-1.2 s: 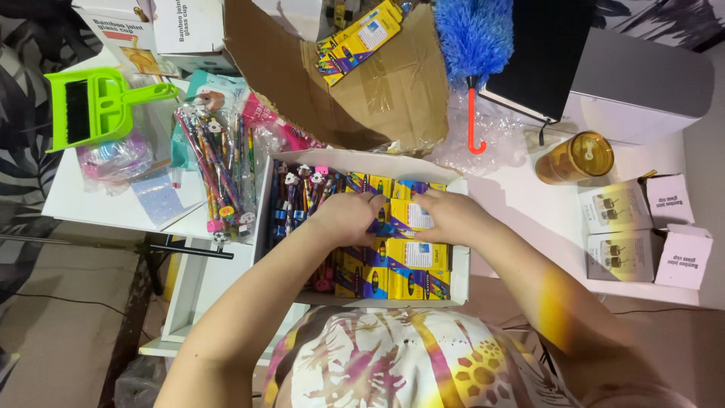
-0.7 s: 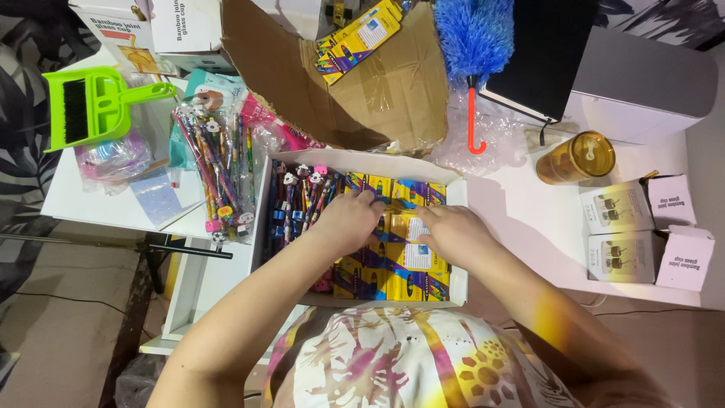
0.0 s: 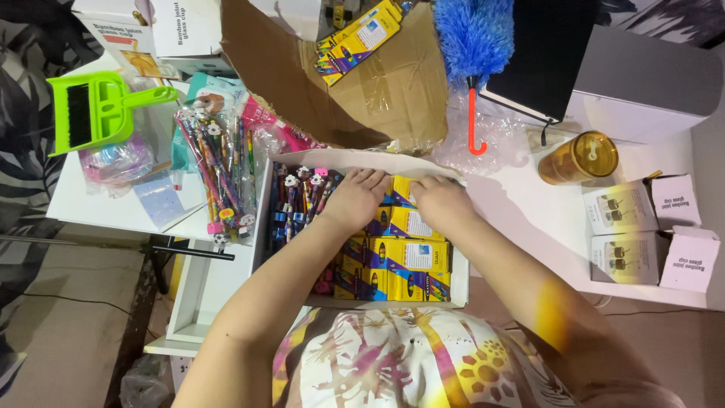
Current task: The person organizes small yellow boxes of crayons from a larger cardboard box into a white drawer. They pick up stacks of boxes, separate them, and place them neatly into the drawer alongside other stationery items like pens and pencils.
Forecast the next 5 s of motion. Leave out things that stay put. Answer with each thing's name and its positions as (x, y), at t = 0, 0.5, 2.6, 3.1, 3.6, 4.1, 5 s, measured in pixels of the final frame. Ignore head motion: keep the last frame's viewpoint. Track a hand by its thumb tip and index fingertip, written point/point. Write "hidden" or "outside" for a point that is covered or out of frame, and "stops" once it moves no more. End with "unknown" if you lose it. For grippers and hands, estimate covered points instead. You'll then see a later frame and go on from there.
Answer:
yellow crayon box: (361, 40) (361, 40) (380, 56) (390, 196) (402, 184) stops
left hand: (380, 204)/(390, 184) (392, 235)/(392, 204) (317, 289)/(317, 271) (351, 270)/(355, 252) (375, 229)/(381, 194) (375, 206)/(372, 166) (415, 279)/(409, 217)
right hand: (420, 199)/(415, 192) (387, 259)/(400, 205) (367, 90)/(377, 53) (395, 223)/(401, 195) (432, 240)/(419, 204) (431, 209)/(423, 174) (397, 256)/(405, 200)

